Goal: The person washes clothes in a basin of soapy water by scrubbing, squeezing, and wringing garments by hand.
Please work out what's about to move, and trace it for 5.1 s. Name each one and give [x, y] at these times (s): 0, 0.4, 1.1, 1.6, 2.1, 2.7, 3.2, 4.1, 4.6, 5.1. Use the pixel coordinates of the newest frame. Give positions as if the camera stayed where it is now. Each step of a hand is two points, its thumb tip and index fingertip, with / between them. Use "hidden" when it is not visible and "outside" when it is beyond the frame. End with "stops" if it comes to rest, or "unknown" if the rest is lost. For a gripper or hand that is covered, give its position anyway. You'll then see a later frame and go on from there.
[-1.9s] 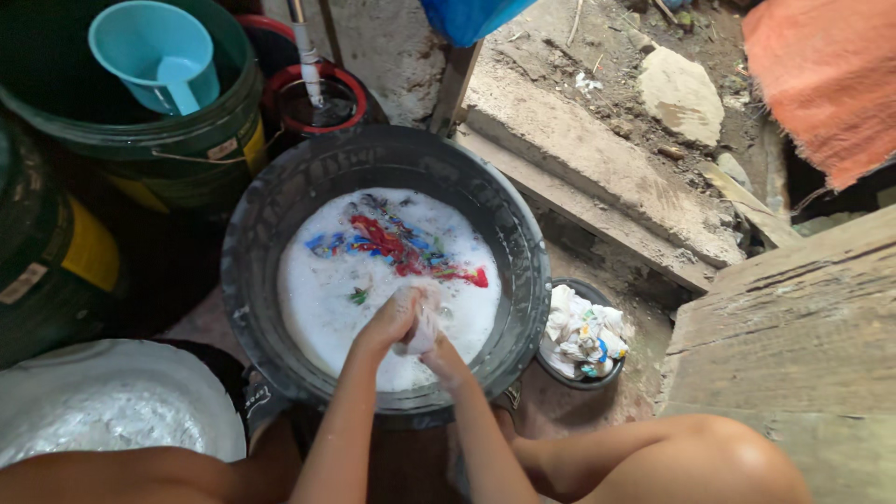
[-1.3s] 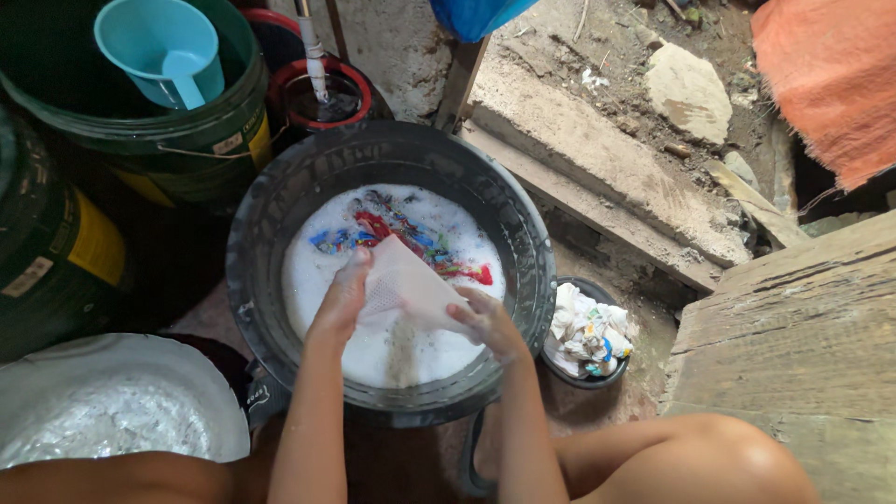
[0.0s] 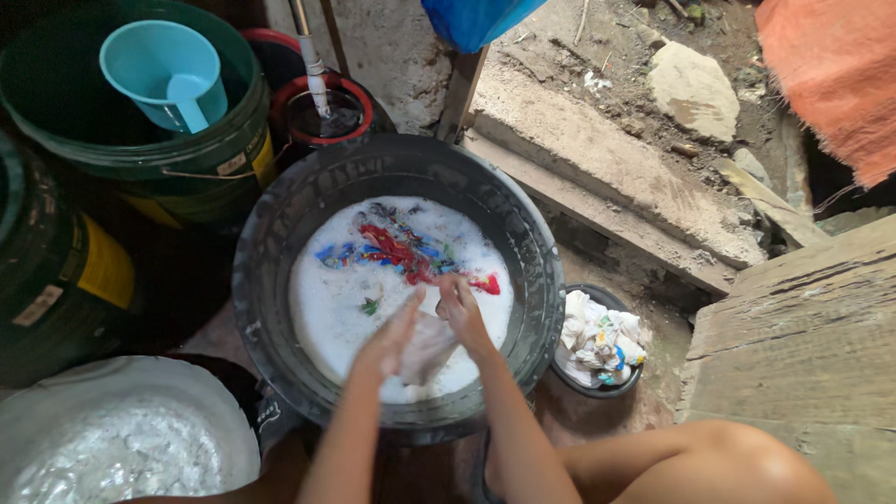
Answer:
small white garment: [426, 346] [421, 337] [437, 339] [427, 347] [412, 333] [407, 353] [412, 356] [436, 315] [426, 350] [419, 350]
left hand: [420, 305]/[435, 321] [398, 305]/[403, 318] [428, 365]/[416, 359] [437, 329]/[448, 339] [392, 314]/[407, 314] [404, 322]/[424, 321] [424, 328]/[442, 331] [421, 318]/[421, 291] [437, 324]/[442, 319] [411, 297]/[420, 307]
right hand: [446, 285]/[449, 288] [455, 299]/[442, 307] [446, 304]/[440, 314] [441, 279]/[446, 286] [465, 278]/[434, 291] [410, 321]/[408, 324] [430, 299]/[435, 308] [481, 278]/[467, 279] [448, 279]/[451, 284] [427, 316]/[451, 331]

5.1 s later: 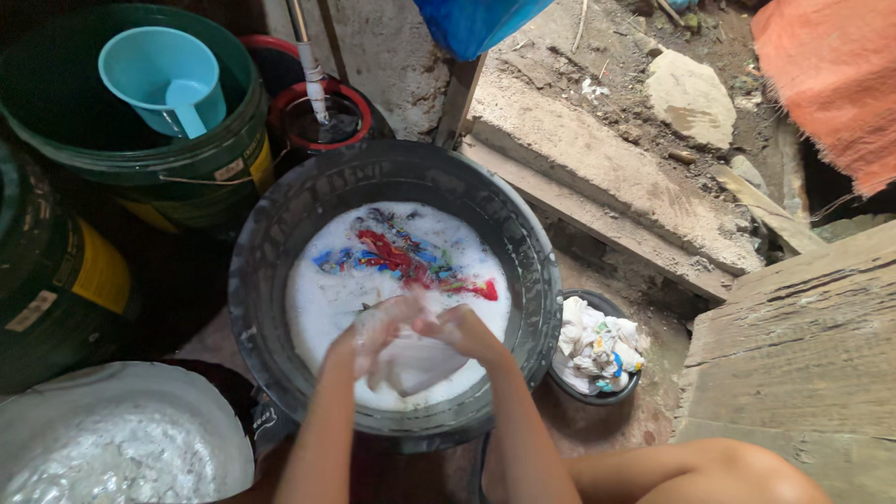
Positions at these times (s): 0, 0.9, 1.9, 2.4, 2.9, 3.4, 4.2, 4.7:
small white garment: [417, 358] [425, 339] [425, 356] [409, 343] [424, 369] [407, 332] [402, 371] [415, 333]
left hand: [409, 305]/[418, 315] [414, 348]/[418, 365] [405, 332]/[429, 340] [378, 296]/[408, 305] [424, 341]/[439, 360] [387, 303]/[409, 309] [426, 340]/[442, 350] [391, 315]/[412, 320]
right hand: [425, 324]/[449, 339] [423, 277]/[425, 269] [443, 298]/[446, 307] [432, 313]/[445, 329] [438, 280]/[451, 276] [448, 313]/[421, 319] [418, 312]/[424, 325] [448, 302]/[447, 286]

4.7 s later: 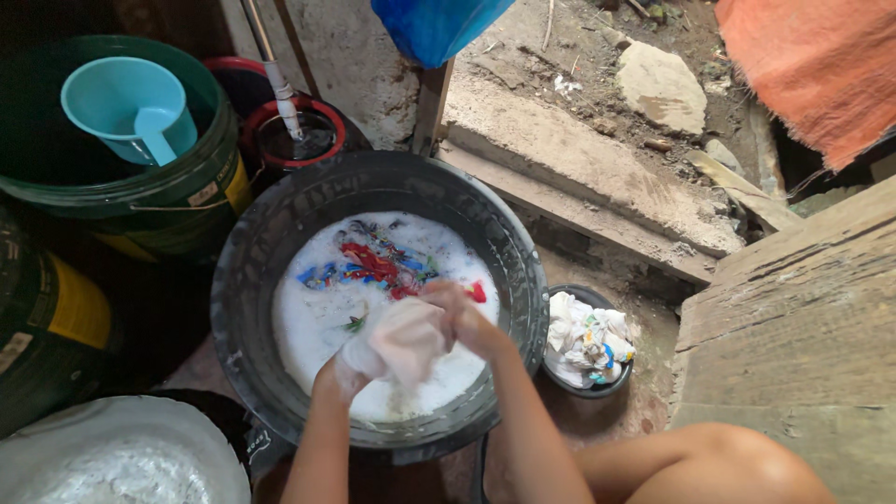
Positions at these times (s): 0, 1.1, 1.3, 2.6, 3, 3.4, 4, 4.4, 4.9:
small white garment: [402, 340] [402, 357] [408, 373] [407, 338] [388, 368] [425, 345] [383, 370] [426, 345] [384, 365]
left hand: [377, 324]/[399, 327] [406, 337]/[416, 338] [413, 340]/[429, 344] [386, 337]/[391, 322] [413, 329]/[427, 330] [395, 352]/[401, 349] [393, 335]/[411, 326] [400, 358]/[400, 350] [395, 311]/[421, 321]
right hand: [432, 306]/[430, 291] [410, 332]/[411, 328] [413, 315]/[418, 332] [442, 318]/[432, 317] [403, 322]/[401, 325] [450, 291]/[451, 291] [390, 323]/[403, 317] [440, 286]/[451, 281] [386, 326]/[394, 320]

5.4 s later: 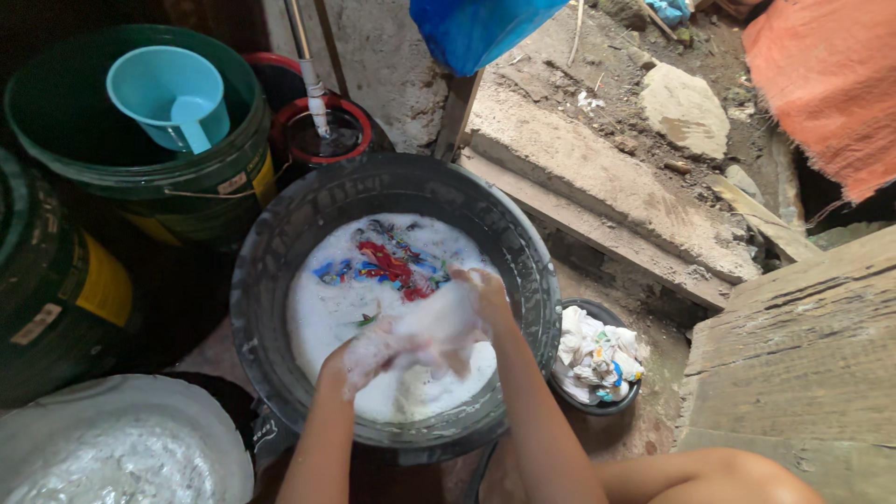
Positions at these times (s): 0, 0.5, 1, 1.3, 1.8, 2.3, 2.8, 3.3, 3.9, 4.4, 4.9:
small white garment: [434, 326] [409, 353] [424, 361] [417, 370] [419, 346] [436, 353] [405, 338] [412, 355] [414, 340] [418, 363] [397, 365]
left hand: [418, 325]/[428, 325] [399, 315]/[408, 314] [434, 341]/[447, 342] [439, 344]/[451, 345] [408, 354]/[418, 349] [425, 331]/[449, 343] [377, 315]/[398, 305] [422, 338]/[436, 330] [377, 311]/[391, 307] [432, 358]/[442, 354] [419, 339]/[419, 329]
right hand: [455, 277]/[460, 285] [457, 319]/[440, 325] [446, 298]/[451, 299] [429, 310]/[434, 320] [469, 307]/[456, 312] [462, 280]/[462, 292] [460, 324]/[437, 321] [432, 300]/[433, 307] [447, 313]/[435, 313] [446, 289]/[449, 290] [412, 320]/[405, 331]

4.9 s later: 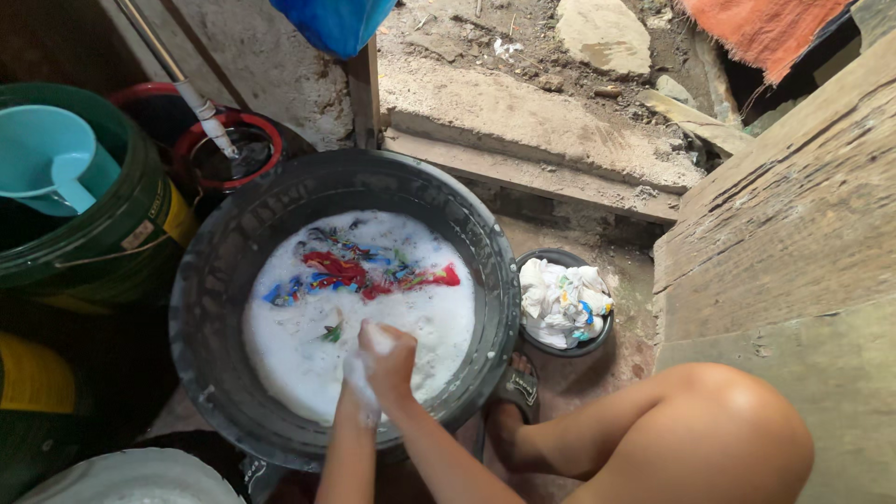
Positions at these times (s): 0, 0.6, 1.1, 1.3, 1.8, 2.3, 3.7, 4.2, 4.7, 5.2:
small white garment: [363, 371] [392, 341] [381, 380] [381, 358] [360, 341] [356, 345] [348, 345] [362, 353] [379, 350] [385, 331]
left hand: [378, 340]/[379, 329] [368, 363]/[368, 360] [388, 373]/[397, 375] [397, 394]/[407, 409] [332, 305]/[372, 295] [292, 313]/[362, 310] [298, 309]/[345, 311] [341, 317]/[375, 319] [361, 334]/[383, 344] [346, 305]/[371, 310]
right hand: [367, 322]/[364, 335] [417, 284]/[404, 281] [371, 293]/[394, 284] [347, 270]/[369, 258] [399, 314]/[368, 327] [412, 308]/[396, 309] [393, 341]/[384, 336] [387, 321]/[381, 331] [393, 356]/[371, 324] [395, 300]/[388, 292]

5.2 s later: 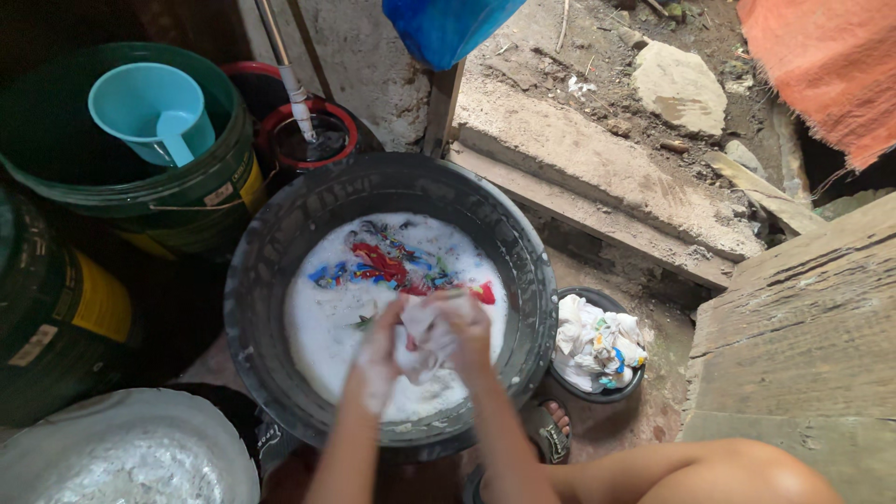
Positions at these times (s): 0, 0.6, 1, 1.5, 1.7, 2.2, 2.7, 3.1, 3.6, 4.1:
small white garment: [426, 333] [432, 333] [433, 342] [418, 362] [418, 341] [415, 365] [419, 328] [413, 333] [399, 347] [419, 352]
left hand: [392, 302]/[415, 310] [386, 302]/[382, 316] [432, 323]/[430, 314] [423, 318]/[424, 325] [411, 309]/[402, 336] [423, 324]/[429, 345] [418, 301]/[431, 311] [364, 282]/[362, 290] [370, 295]/[359, 298] [396, 281]/[403, 307]
right hand: [443, 306]/[436, 297] [454, 286]/[456, 300] [464, 296]/[471, 300] [432, 325]/[418, 327] [460, 305]/[451, 299] [420, 308]/[431, 319] [419, 261]/[432, 276] [444, 285]/[450, 304] [432, 334]/[432, 331] [428, 285]/[431, 315]

